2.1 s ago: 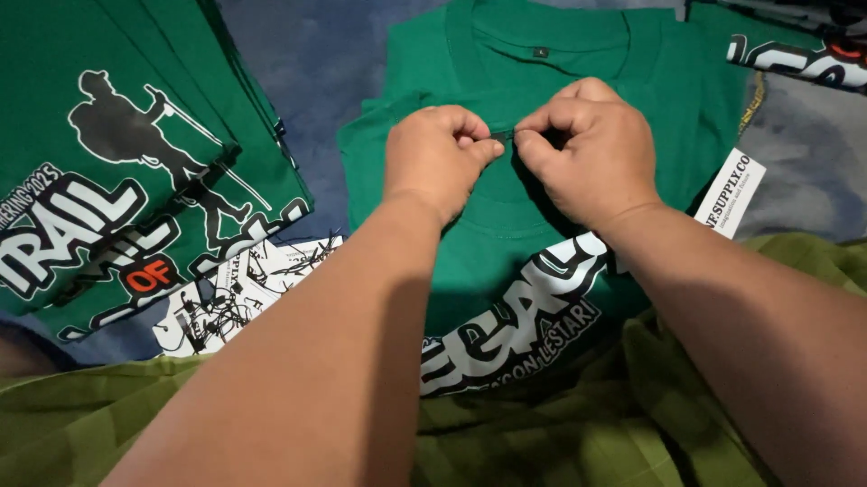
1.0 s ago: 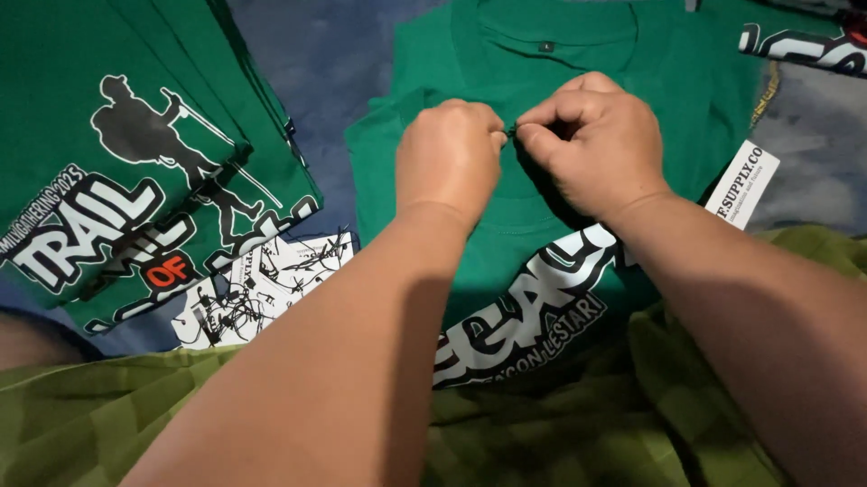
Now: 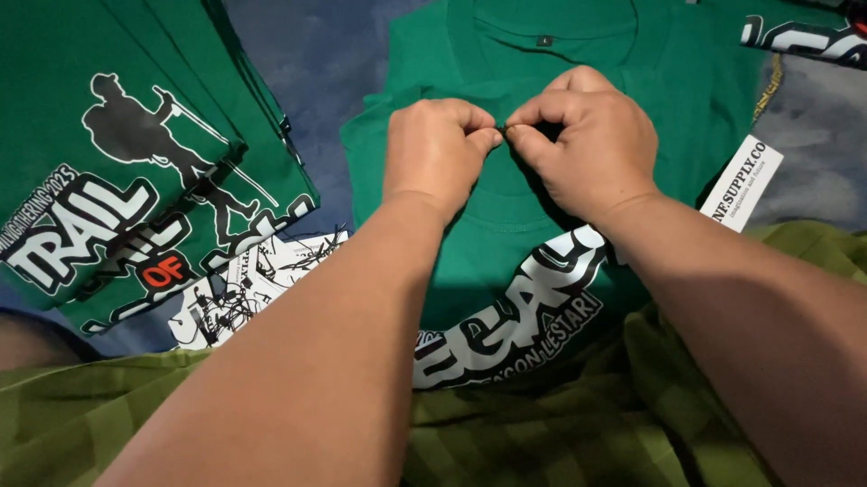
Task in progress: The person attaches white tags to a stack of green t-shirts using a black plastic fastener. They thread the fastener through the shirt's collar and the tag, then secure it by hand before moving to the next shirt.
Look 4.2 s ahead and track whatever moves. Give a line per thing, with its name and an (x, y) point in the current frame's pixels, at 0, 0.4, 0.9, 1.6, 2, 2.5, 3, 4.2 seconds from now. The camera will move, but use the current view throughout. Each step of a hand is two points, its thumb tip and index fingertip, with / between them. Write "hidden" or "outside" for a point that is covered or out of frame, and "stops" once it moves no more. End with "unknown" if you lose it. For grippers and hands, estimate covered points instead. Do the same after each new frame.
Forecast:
green printed t-shirt: (508, 241) (510, 241) (510, 241) (509, 239) (512, 239) (511, 236) (509, 238) (506, 262)
white tag with black fastener: (741, 184) (746, 184) (743, 183) (737, 181) (742, 182) (741, 182) (741, 181) (565, 187)
left hand: (488, 137)/(483, 130) (486, 145)/(488, 126) (484, 143)/(484, 133) (482, 145)/(481, 136) (485, 151)/(484, 133) (484, 150)/(485, 136) (490, 148)/(484, 146) (415, 196)/(413, 192)
right hand: (522, 131)/(519, 133) (515, 137)/(510, 127) (531, 137)/(530, 133) (524, 140)/(522, 134) (512, 143)/(502, 125) (521, 142)/(520, 132) (519, 136)/(517, 133) (588, 198)/(587, 154)

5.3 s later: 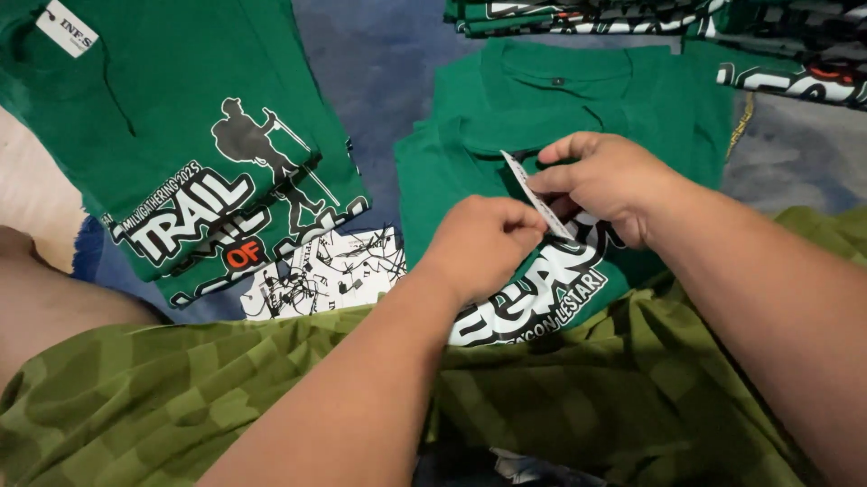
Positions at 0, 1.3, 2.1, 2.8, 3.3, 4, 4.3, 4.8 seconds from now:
green printed t-shirt: (522, 243) (522, 243) (522, 243) (520, 223) (521, 213) (468, 202) (351, 181) (107, 75)
white tag with black fastener: (536, 195) (530, 136) (520, 170) (520, 171) (525, 161) (458, 136) (319, 94) outside
left hand: (531, 238)/(542, 234) (488, 194)/(486, 193) (473, 182)/(477, 160) (431, 138)/(434, 136) (409, 105)/(428, 129) (379, 190)/(379, 174) (258, 177)/(257, 163) outside
right hand: (538, 177)/(550, 156) (543, 138)/(560, 128) (558, 157)/(552, 146) (603, 133)/(620, 89) (638, 103)/(645, 114) (552, 148)/(541, 116) (401, 97)/(384, 60) outside

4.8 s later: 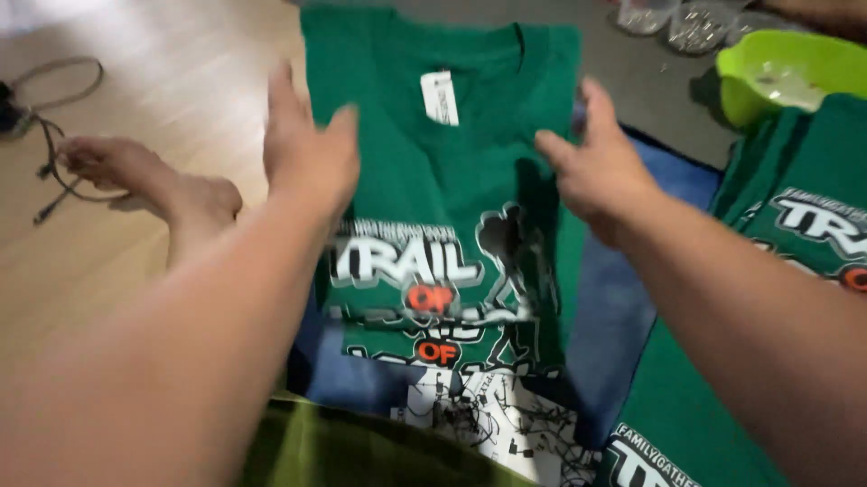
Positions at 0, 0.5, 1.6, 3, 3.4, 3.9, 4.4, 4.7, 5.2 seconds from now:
green printed t-shirt: (440, 183) (423, 200) stops
white tag with black fastener: (439, 99) (421, 104) (421, 104) (421, 104) (421, 104) (421, 104) (421, 104) hidden hidden
green printed t-shirt: (691, 426) (691, 426) (691, 426) (691, 426) outside outside outside outside outside
left hand: (343, 116)/(280, 66) (440, 208)/(423, 132) (557, 443)/(553, 430) outside outside outside outside (747, 420)/(751, 409) (758, 415)/(754, 406)
right hand: (545, 144)/(582, 82) (483, 200)/(472, 132) (571, 465)/(571, 456) outside outside outside outside (826, 460)/(820, 445) (820, 450)/(819, 436)

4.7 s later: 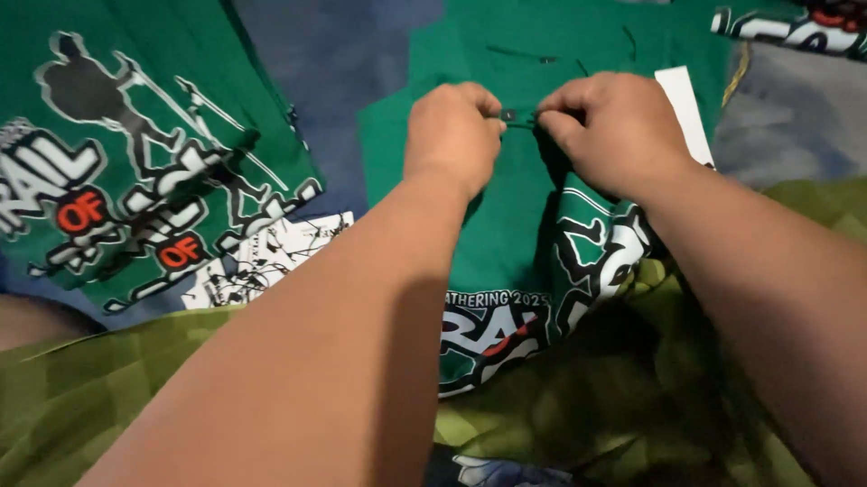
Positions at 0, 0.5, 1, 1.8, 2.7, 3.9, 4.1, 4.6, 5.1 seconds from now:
left hand: (490, 129)/(492, 117) (501, 119)/(496, 113) (495, 115)/(493, 117) (501, 114)/(500, 105) (494, 107)/(497, 106) (498, 117)/(501, 100) (498, 115)/(501, 101) (498, 107)/(497, 101) (485, 118)/(496, 99)
right hand: (553, 122)/(551, 112) (549, 116)/(546, 104) (547, 117)/(547, 114) (542, 109)/(539, 104) (538, 108)/(539, 100) (539, 114)/(539, 107) (540, 113)/(540, 108) (536, 115)/(538, 109) (525, 130)/(519, 87)

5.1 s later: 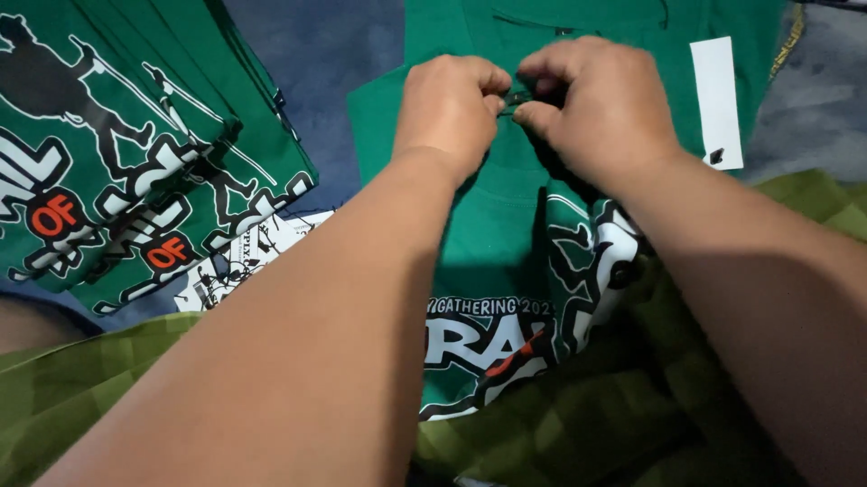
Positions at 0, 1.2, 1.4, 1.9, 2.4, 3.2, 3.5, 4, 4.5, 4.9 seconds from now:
green printed t-shirt: (508, 233) (503, 231) (506, 229) (504, 228) (506, 228) (504, 229) (504, 228) (505, 225) (503, 229) (503, 263)
white tag with black fastener: (717, 103) (711, 100) (711, 99) (712, 100) (710, 101) (710, 98) (711, 100) (711, 98) (694, 79) (590, 127)
left hand: (489, 103)/(502, 83) (500, 89)/(501, 108) (496, 77)/(495, 90) (497, 86)/(497, 102) (501, 82)/(494, 97) (506, 78)/(495, 99) (500, 78)/(500, 92) (500, 83)/(501, 98) (450, 35)/(472, 37) (414, 110)/(428, 124)
right hand: (533, 117)/(527, 69) (531, 97)/(529, 93) (531, 96)/(528, 90) (537, 100)/(528, 95) (539, 91)/(534, 95) (535, 84)/(534, 86) (534, 86)/(532, 89) (535, 87)/(531, 87) (537, 84)/(534, 88) (633, 103)/(606, 73)

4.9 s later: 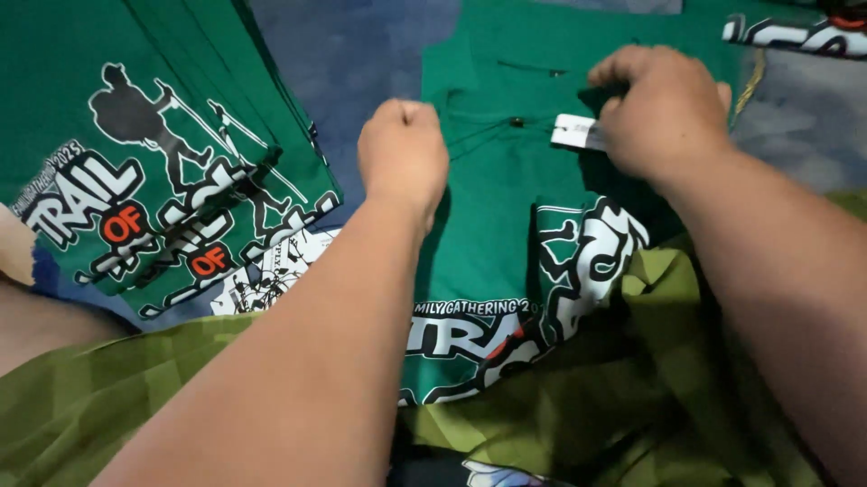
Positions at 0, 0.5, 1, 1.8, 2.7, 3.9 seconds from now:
white tag with black fastener: (583, 133) (567, 151) (559, 162) (532, 180) (546, 137) (525, 162)
left hand: (421, 120)/(434, 133) (432, 206)/(437, 212) (468, 215)/(470, 229) (514, 225)/(525, 222) (500, 149)/(479, 154) (493, 186)/(510, 176)
right hand: (622, 111)/(597, 85) (596, 171)/(599, 145) (573, 153)/(570, 169) (530, 177)/(538, 179) (554, 142)/(548, 141) (531, 149)/(538, 155)

